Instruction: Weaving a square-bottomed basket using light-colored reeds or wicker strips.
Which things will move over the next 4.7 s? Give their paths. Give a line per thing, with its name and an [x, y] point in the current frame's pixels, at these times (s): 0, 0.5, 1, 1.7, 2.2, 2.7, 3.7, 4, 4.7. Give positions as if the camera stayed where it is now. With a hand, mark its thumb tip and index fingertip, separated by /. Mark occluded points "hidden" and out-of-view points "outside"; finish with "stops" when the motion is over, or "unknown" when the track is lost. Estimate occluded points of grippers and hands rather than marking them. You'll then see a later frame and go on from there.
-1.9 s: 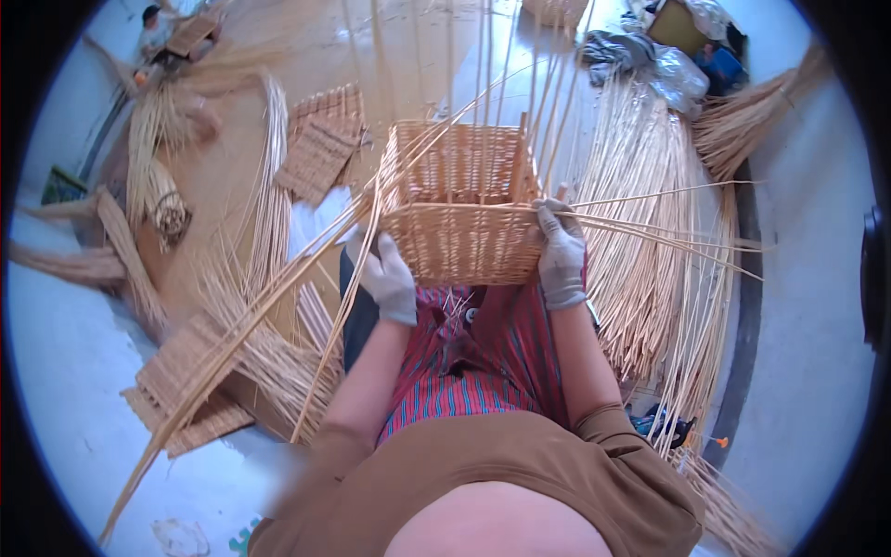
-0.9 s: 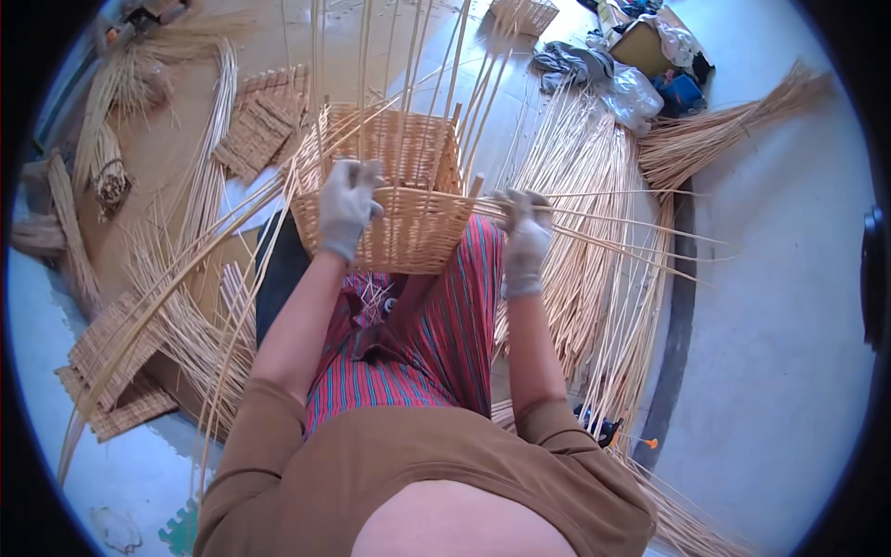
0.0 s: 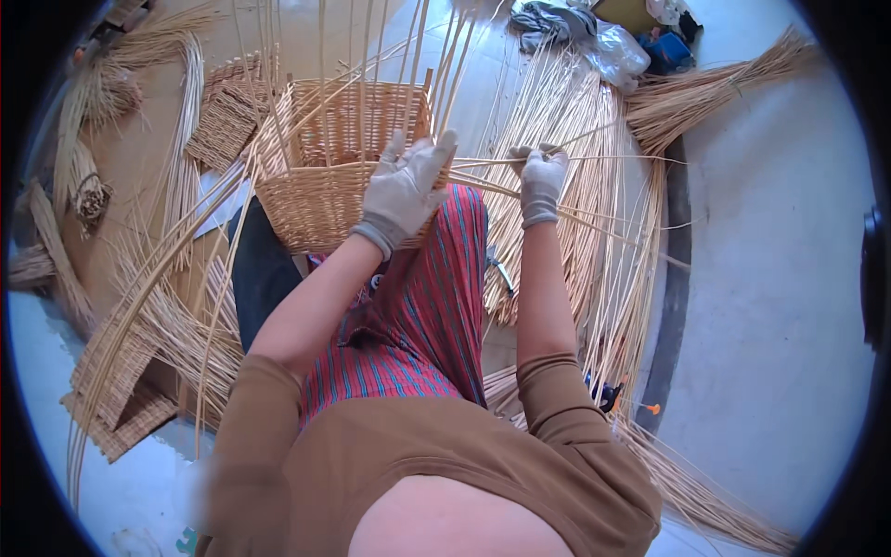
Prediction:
left hand: [441, 185]/[451, 134] [436, 180]/[447, 137] [372, 192]/[385, 185] [476, 121]/[480, 92] [429, 155]/[424, 131] [467, 103]/[464, 90] [277, 203]/[255, 175] [277, 206]/[258, 179] [284, 203]/[260, 187]
right hand: [533, 149]/[542, 143] [403, 213]/[391, 179] [426, 179]/[436, 153] [431, 148]/[446, 143] [442, 141]/[454, 142] [435, 147]/[455, 139] [282, 92]/[335, 108] [295, 88]/[327, 81] [341, 118]/[335, 116]

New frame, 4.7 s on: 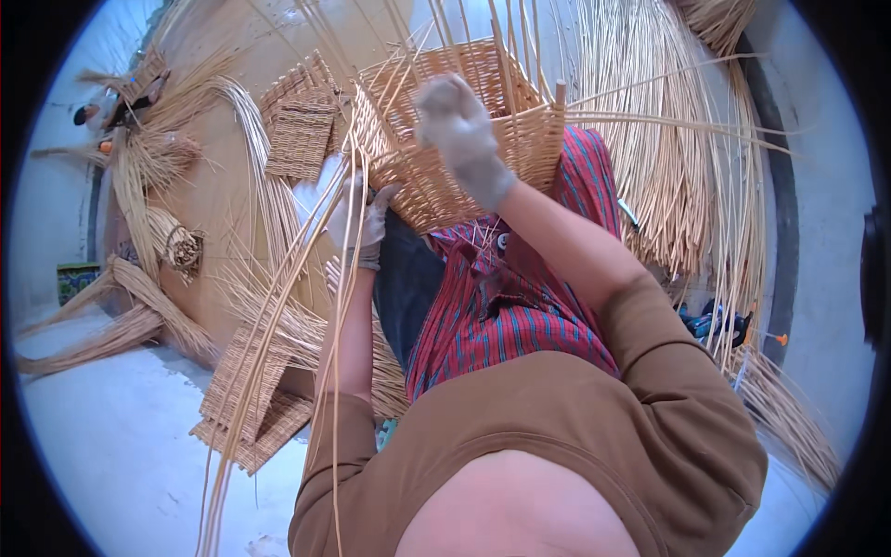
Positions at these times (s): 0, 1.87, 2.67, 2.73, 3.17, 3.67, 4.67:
square wicker basket with loose reed ends: [457, 136] [458, 126] [434, 142] [436, 137] [449, 131] [460, 133] [466, 130]
left hand: [393, 187]/[364, 179] [357, 197]/[347, 195] [297, 220]/[303, 194] [300, 225]/[315, 199] [413, 154]/[375, 139] [398, 140]/[377, 138] [456, 118]/[445, 135]
right hand: [429, 89]/[421, 89] [492, 197]/[481, 172] [468, 194]/[486, 194] [506, 128]/[519, 137] [508, 109]/[502, 99] [346, 54]/[315, 9] [486, 38]/outside

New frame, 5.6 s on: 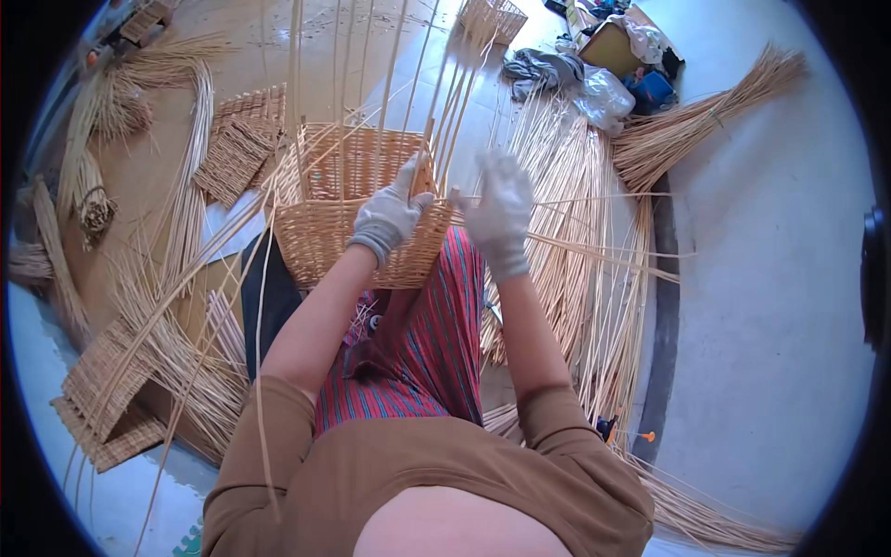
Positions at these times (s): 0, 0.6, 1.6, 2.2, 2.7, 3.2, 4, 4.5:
left hand: [425, 202]/[414, 159] [306, 242]/[290, 208] [287, 235]/[266, 213] [333, 188]/[325, 195] [340, 178]/[320, 172] [408, 189]/[385, 199] [259, 244]/[273, 249] [276, 251]/[275, 235]
right hand: [459, 190]/[487, 148] [300, 126]/[355, 128] [421, 186]/[403, 188] [388, 142]/[414, 104] [469, 194]/[465, 190] [505, 181]/[518, 164] [280, 313]/[269, 295] [252, 322]/[240, 281]

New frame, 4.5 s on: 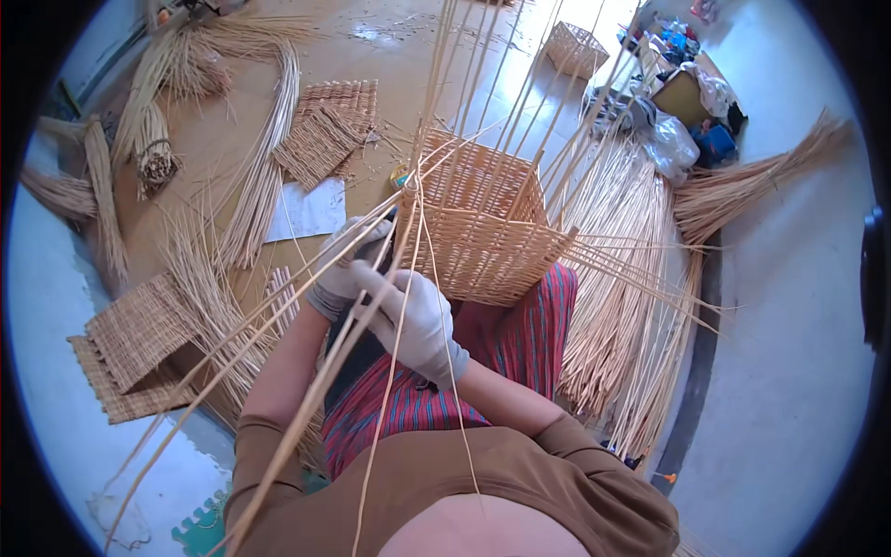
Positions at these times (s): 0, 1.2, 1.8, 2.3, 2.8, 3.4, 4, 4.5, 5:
square wicker basket with loose reed ends: [479, 220] [471, 222] [469, 218] [465, 217] [451, 217] [452, 216] [454, 215] [474, 218] [477, 215]
left hand: [383, 245]/[384, 229] [413, 205]/[405, 185] [459, 196]/[458, 181] [481, 180]/[457, 169] [514, 203]/[506, 190] [522, 244]/[537, 213] [546, 172]/[546, 153] [385, 206]/[373, 194] [381, 222]/[346, 175]
right hand: [360, 311]/[360, 267] [474, 116]/[500, 81] [529, 228]/[526, 223] [574, 220]/[570, 210] [583, 185]/[587, 168] [611, 232]/[614, 212] [521, 212]/[549, 198] [537, 209]/[548, 198] [403, 244]/[378, 229]

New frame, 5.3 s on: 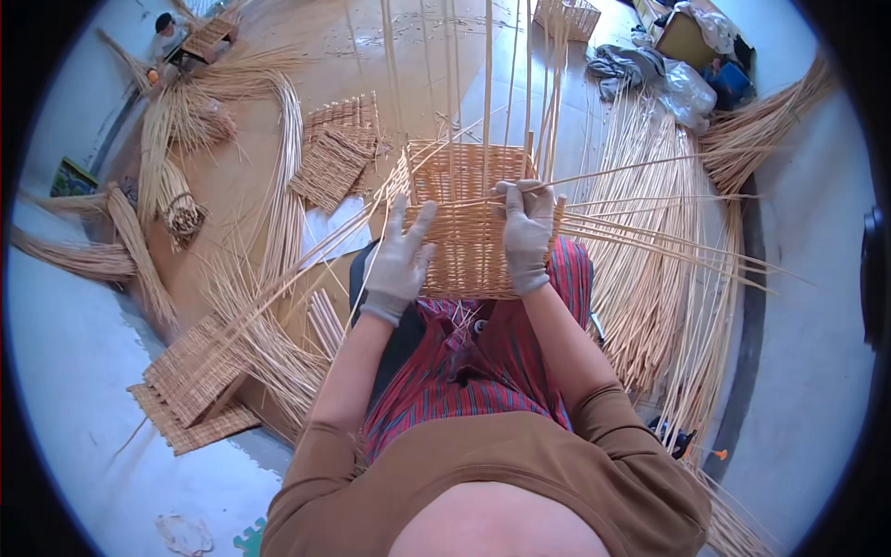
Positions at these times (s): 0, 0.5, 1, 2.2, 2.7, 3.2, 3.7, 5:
square wicker basket with loose reed ends: [471, 219] [476, 216] [480, 215] [492, 214] [494, 217] [482, 214] [489, 215] [488, 217]
left hand: [431, 249]/[425, 205] [452, 233]/[460, 195] [494, 230]/[517, 200] [428, 225]/[439, 195] [437, 210]/[430, 197] [425, 235]/[422, 229] [487, 199]/[480, 205] [402, 235]/[390, 201]
right hand: [514, 185]/[521, 184] [551, 194]/[550, 185] [577, 234]/[585, 214] [447, 294]/[451, 287] [448, 121]/[444, 70] [553, 214]/[548, 207] [588, 179]/[608, 159] [419, 134]/[422, 125]

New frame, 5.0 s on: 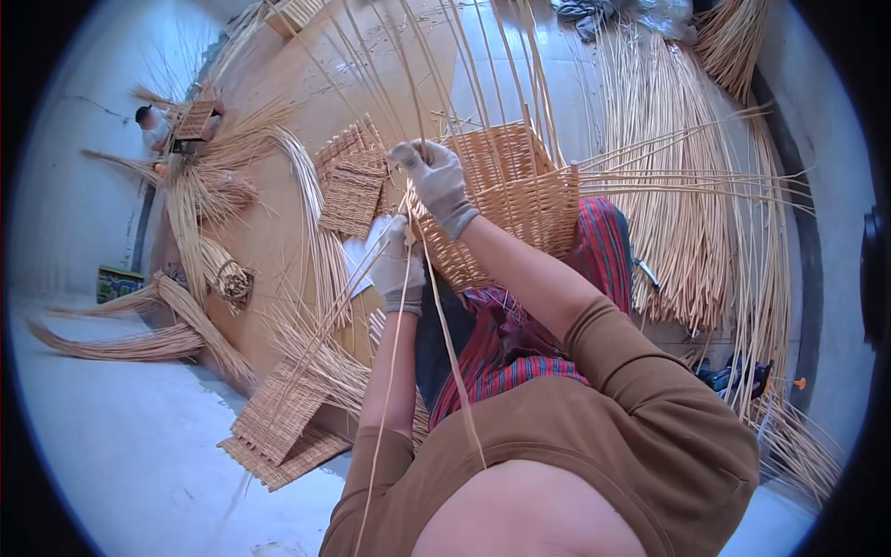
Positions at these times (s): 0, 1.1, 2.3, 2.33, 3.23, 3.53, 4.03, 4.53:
left hand: [424, 244]/[399, 217] [462, 237]/[460, 195] [422, 252]/[412, 237] [420, 246]/[409, 224] [433, 206]/[423, 206] [434, 223]/[421, 220] [481, 178]/[475, 195] [530, 202]/[553, 165]
right hand: [396, 151]/[399, 141] [502, 114]/[515, 74] [411, 312]/[401, 294] [413, 311]/[406, 295] [475, 135]/[476, 96] [562, 171]/[558, 169] [522, 114]/[519, 72] [633, 109]/[628, 96]

